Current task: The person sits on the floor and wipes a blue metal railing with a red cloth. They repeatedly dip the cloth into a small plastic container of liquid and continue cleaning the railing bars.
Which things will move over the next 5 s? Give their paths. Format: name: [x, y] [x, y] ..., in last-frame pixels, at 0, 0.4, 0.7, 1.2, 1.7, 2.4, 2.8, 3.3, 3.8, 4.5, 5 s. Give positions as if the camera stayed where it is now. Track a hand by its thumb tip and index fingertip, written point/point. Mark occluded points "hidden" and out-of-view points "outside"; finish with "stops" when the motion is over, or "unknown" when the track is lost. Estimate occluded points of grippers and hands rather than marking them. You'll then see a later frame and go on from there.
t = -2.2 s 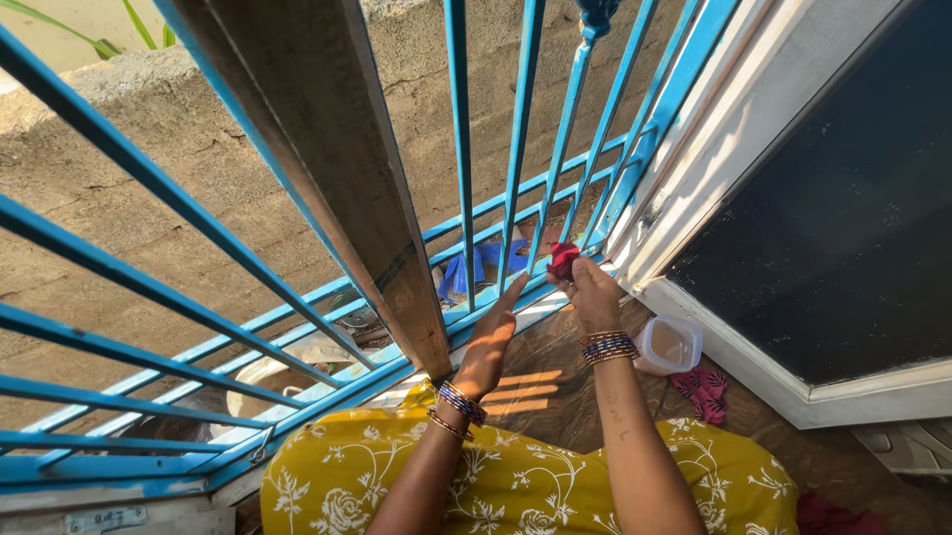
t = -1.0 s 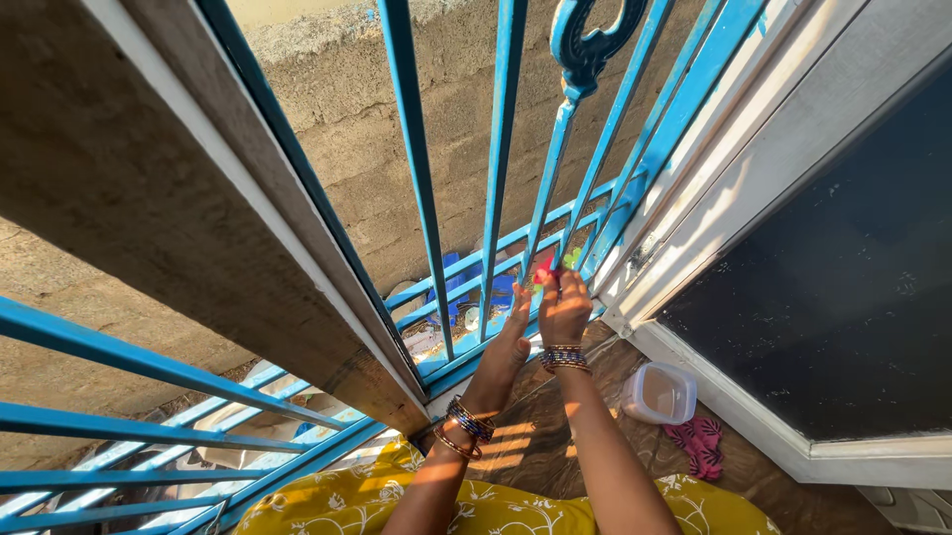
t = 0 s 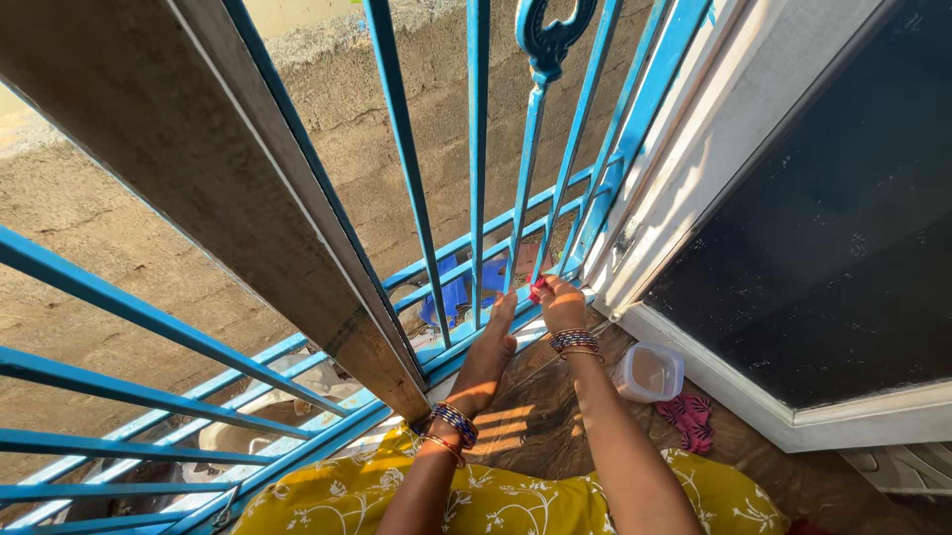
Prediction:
small red cloth: [538, 288] [574, 229] [604, 229] [573, 228] [560, 240] [564, 239] [579, 220] [554, 280] [566, 230] [613, 300] [624, 322]
left hand: [511, 334]/[513, 291] [523, 335]/[506, 281] [524, 328]/[508, 279] [522, 328]/[510, 281] [525, 332]/[512, 283] [526, 327]/[515, 281] [530, 331]/[517, 282] [532, 330]/[517, 282] [534, 330]/[518, 281] [534, 352]/[525, 305] [572, 397]/[569, 357]
right hand: [542, 283]/[540, 274] [584, 238]/[591, 216] [611, 240]/[615, 229] [571, 226]/[586, 213] [561, 244]/[575, 237] [569, 235]/[570, 232] [580, 219]/[575, 224] [561, 276]/[560, 269] [569, 232]/[570, 235] [603, 303]/[605, 292] [633, 371]/[633, 360]

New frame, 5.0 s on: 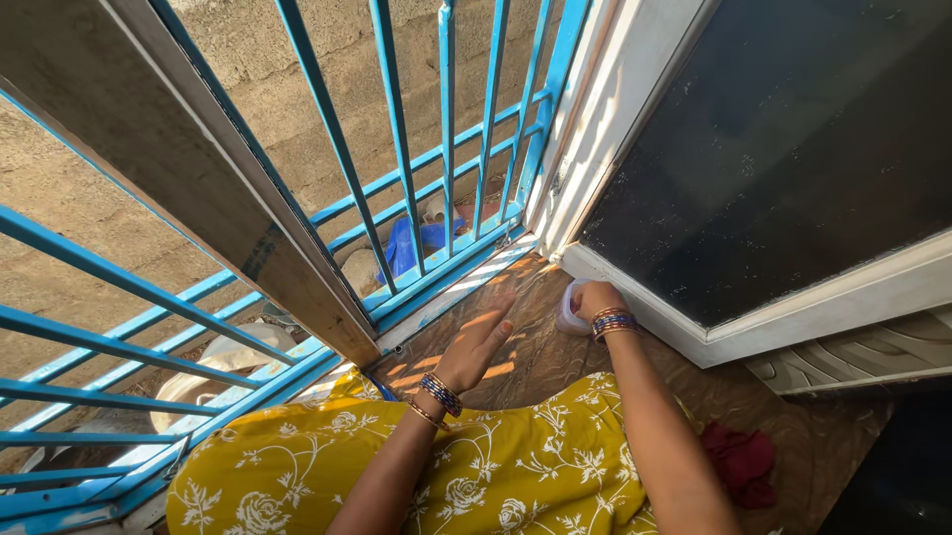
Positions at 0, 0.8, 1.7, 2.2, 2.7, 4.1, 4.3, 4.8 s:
small red cloth: [563, 265] [582, 298] [572, 305] [588, 296] [583, 297] hidden [584, 292] [578, 293]
left hand: [508, 326]/[509, 295] [511, 310]/[527, 294] [506, 323]/[524, 316] unknown
right hand: [575, 312]/[575, 302] [589, 291]/[591, 282] [572, 309]/[568, 313] [578, 308]/[590, 302] [587, 290]/[575, 295] [577, 272]/[583, 281] [580, 284]/[573, 276] [580, 295]/[572, 281]

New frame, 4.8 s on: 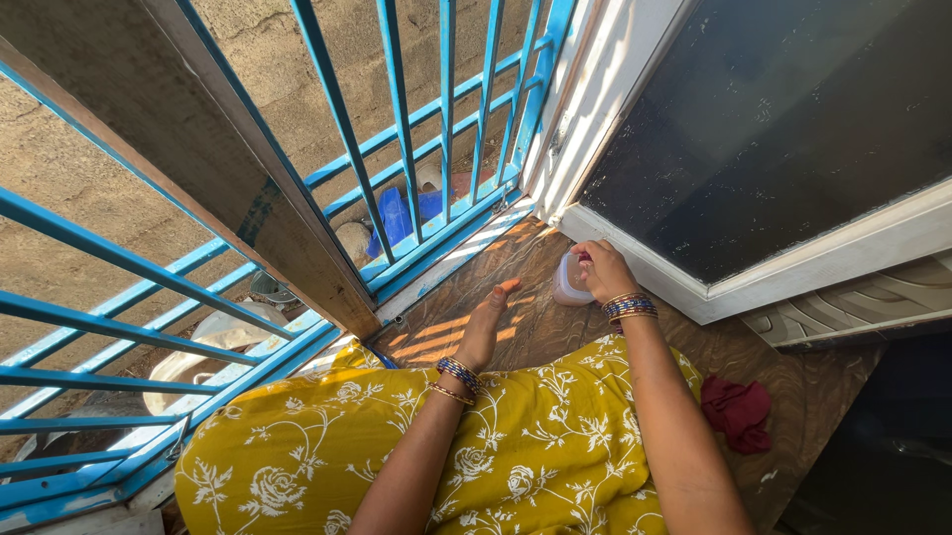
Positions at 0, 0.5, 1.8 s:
small red cloth: [582, 263] hidden [509, 304]
left hand: [498, 290]/[519, 283] [493, 289]/[518, 283] [493, 310]/[490, 305]
right hand: [584, 264]/[575, 251] [591, 249]/[589, 252] [503, 313]/[502, 290]

